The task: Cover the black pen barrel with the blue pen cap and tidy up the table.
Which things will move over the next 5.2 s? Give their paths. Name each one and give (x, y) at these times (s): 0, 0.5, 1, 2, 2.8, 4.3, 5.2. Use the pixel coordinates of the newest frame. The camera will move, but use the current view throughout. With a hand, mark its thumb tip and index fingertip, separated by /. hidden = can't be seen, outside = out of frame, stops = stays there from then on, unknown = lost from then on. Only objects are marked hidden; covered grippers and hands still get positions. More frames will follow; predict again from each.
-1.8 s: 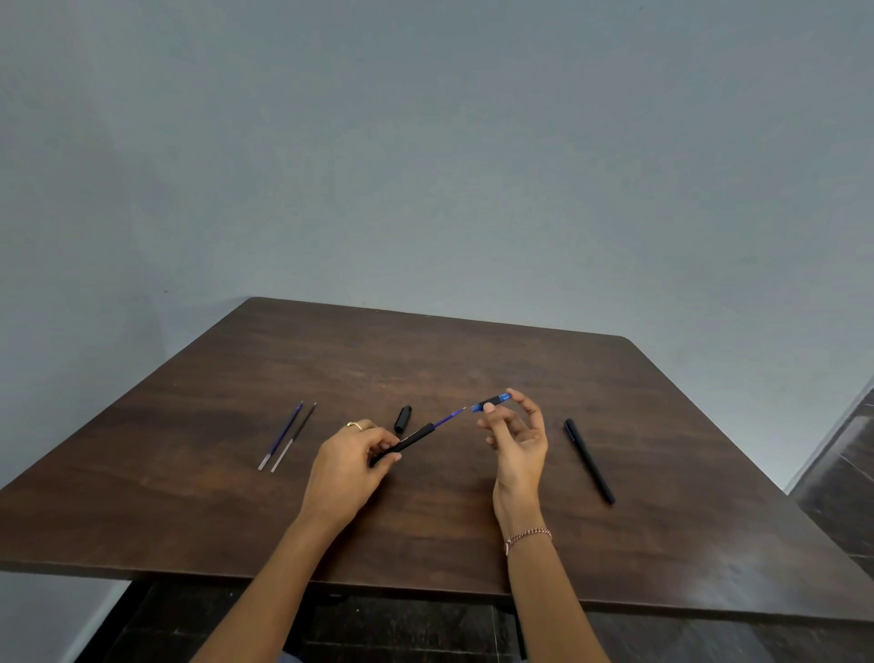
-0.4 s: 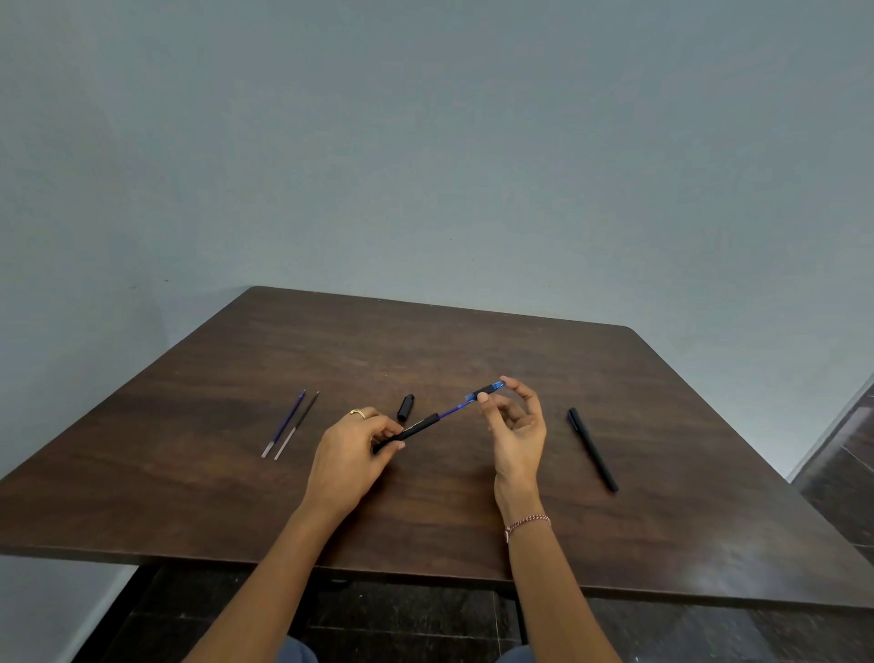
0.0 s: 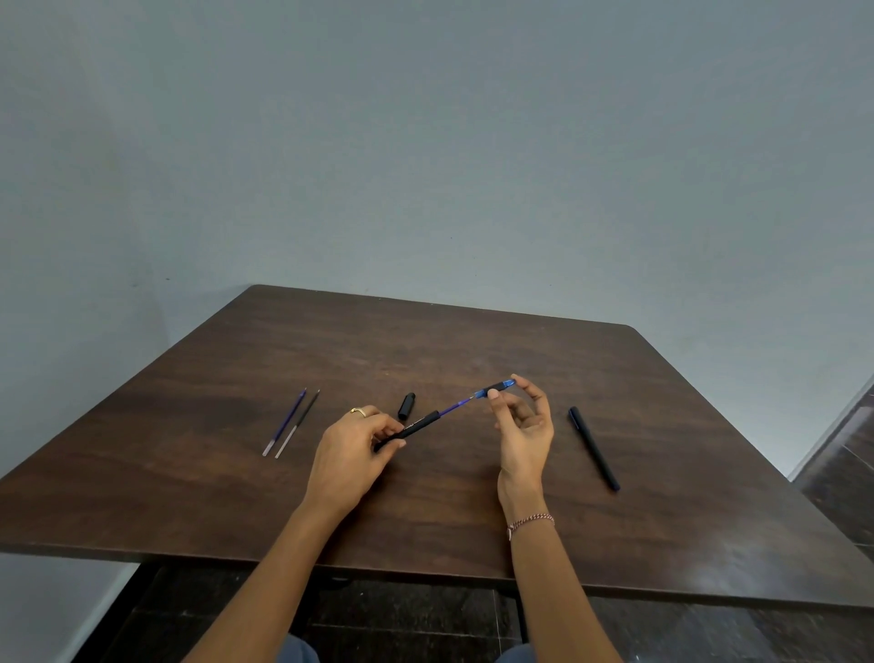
black pen barrel: (408, 431) (409, 430) (411, 429) (412, 421) (416, 422) (432, 448) (432, 445)
blue and black pen tip section: (494, 388) (482, 390) (469, 397) (459, 404) (459, 402) (471, 400) (468, 395)
left hand: (404, 442)/(406, 427) (403, 442)/(405, 427) (405, 441)/(406, 427) (396, 430)/(402, 416) (402, 431)/(406, 419) (432, 456)/(434, 441) (430, 455)/(432, 440)
right hand: (488, 393)/(511, 377) (474, 396)/(494, 377) (461, 403)/(479, 384) (448, 411)/(465, 400) (451, 411)/(461, 379) (471, 400)/(472, 376) (466, 406)/(461, 381)

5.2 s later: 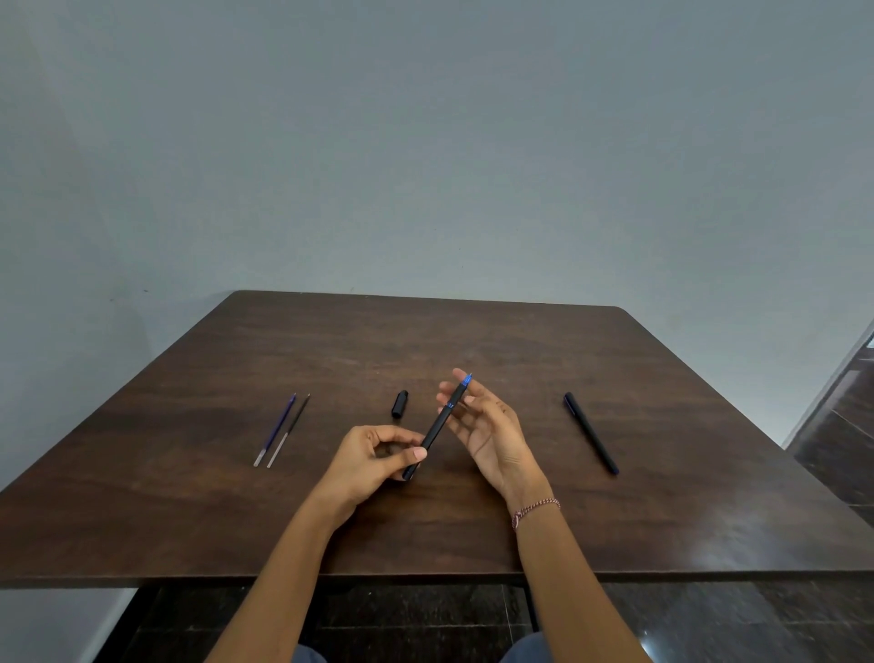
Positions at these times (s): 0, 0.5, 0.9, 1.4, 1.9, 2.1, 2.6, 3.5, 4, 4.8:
black pen barrel: (427, 443) (428, 443) (429, 444) (430, 445) (431, 446) (430, 446) (429, 446) (428, 445) (430, 446) (388, 397)
blue and black pen tip section: (460, 390) (463, 390) (464, 392) (464, 396) (467, 395) (469, 395) (466, 395) (465, 391) (468, 394) (393, 348)
left hand: (426, 453)/(426, 437) (426, 453)/(427, 438) (428, 454)/(427, 440) (428, 457)/(428, 443) (429, 459)/(428, 443) (429, 460)/(429, 444) (429, 459)/(428, 444) (429, 458)/(427, 442) (432, 461)/(429, 444) (393, 421)/(384, 410)
right hand: (460, 400)/(453, 375) (462, 396)/(458, 372) (459, 398)/(458, 374) (465, 394)/(463, 382) (464, 398)/(464, 375) (464, 397)/(464, 377) (464, 398)/(461, 377) (459, 401)/(455, 382) (459, 401)/(459, 387) (437, 403)/(434, 398)

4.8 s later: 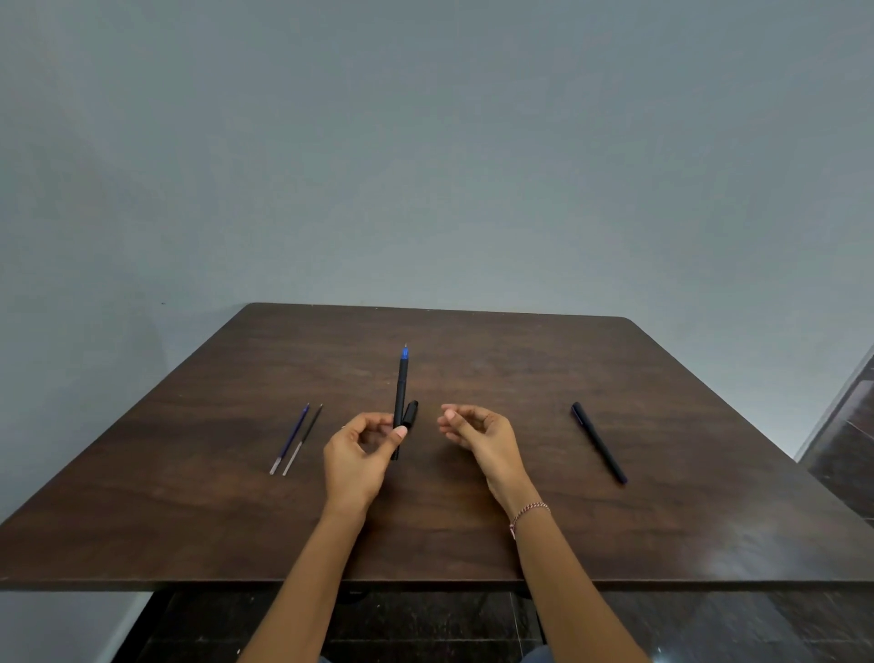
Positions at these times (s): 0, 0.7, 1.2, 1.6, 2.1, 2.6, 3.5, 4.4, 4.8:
black pen barrel: (399, 407) (399, 405) (400, 409) (413, 416) (435, 435) (447, 450) (443, 448) (456, 440) (451, 445)
blue and black pen tip section: (404, 360) (404, 362) (405, 364) (424, 372) (458, 394) (479, 413) hidden hidden hidden
dark pen cap with blue clip: (411, 414) (411, 414) (417, 416) (462, 400) (505, 394) (512, 397) (475, 409) (491, 401) (482, 399)
left hand: (404, 430)/(395, 419) (405, 431)/(395, 420) (406, 433)/(397, 423) (416, 440)/(408, 430) (433, 459)/(428, 448) (440, 473)/(435, 459) (437, 472)/(433, 457) (441, 475)/(443, 448) (440, 480)/(442, 450)
right hand: (447, 413)/(444, 408) (414, 407)/(406, 395) (411, 417)/(414, 411) (460, 403)/(470, 393) (495, 394)/(510, 377) (508, 390)/(524, 386) (475, 401)/(480, 390) (467, 409)/(493, 387) (454, 425)/(486, 385)

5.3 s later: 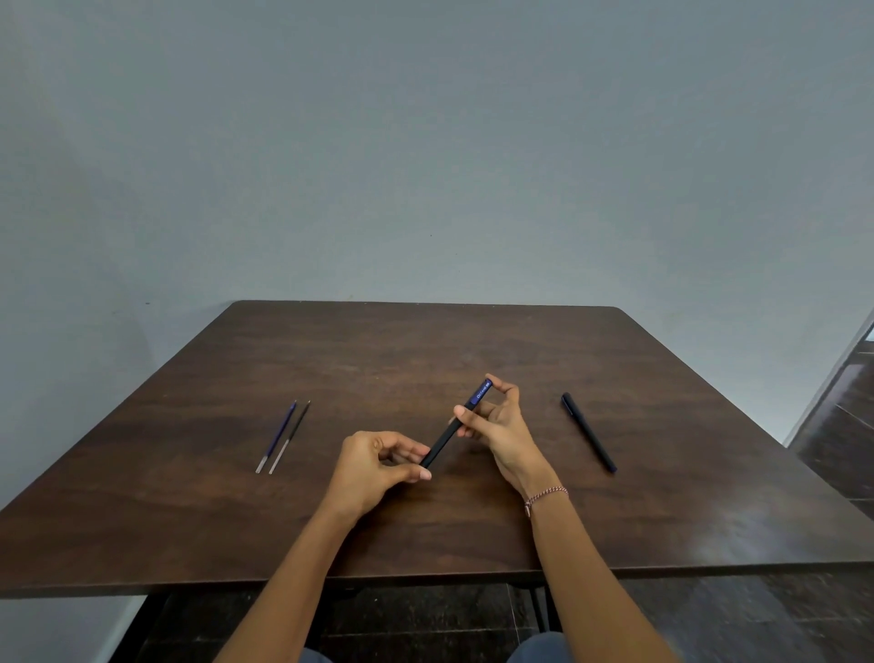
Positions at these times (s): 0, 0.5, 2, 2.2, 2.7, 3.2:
black pen barrel: (444, 439) (441, 434) (456, 444) (503, 429) (578, 424) (576, 438)
dark pen cap with blue clip: (479, 394) (468, 393) (460, 402) (493, 386) (570, 383) (556, 407)
left hand: (429, 477)/(428, 452) (433, 472)/(429, 450) (472, 487)/(448, 461) (532, 476)/(499, 440) (593, 461)/(576, 410) (601, 465)/(576, 431)
right hand: (454, 412)/(483, 381) (467, 386)/(472, 378) (475, 371)/(461, 388) (503, 354)/(491, 376) (566, 369)/(565, 367) (549, 396)/(549, 392)

